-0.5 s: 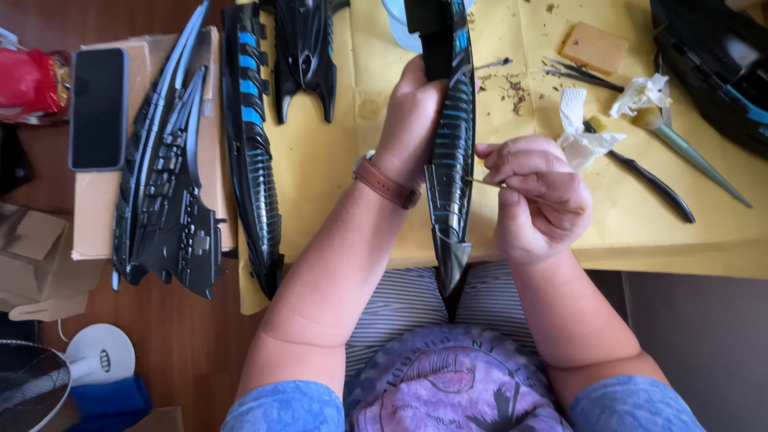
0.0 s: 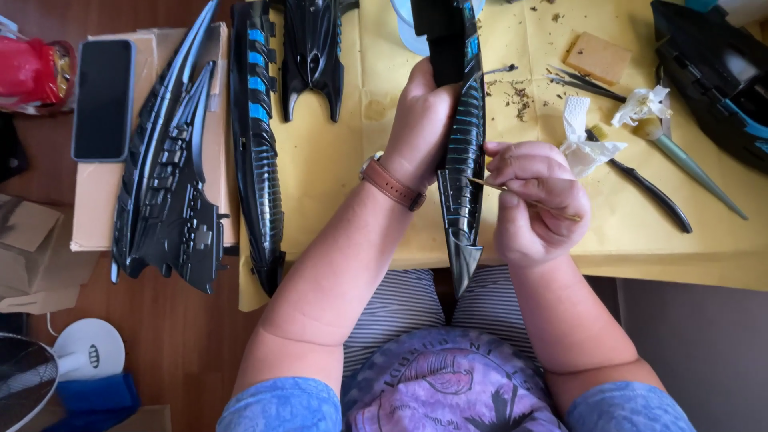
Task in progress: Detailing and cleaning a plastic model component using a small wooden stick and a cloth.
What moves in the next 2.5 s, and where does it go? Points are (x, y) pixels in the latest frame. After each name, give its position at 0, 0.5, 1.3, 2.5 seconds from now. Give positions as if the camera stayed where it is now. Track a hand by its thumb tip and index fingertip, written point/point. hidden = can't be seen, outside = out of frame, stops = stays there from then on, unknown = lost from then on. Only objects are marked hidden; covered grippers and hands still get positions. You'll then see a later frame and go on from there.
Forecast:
right hand: (513, 189)/(514, 189) (499, 182)/(502, 189) (518, 193)/(517, 192) (506, 196)/(508, 196)

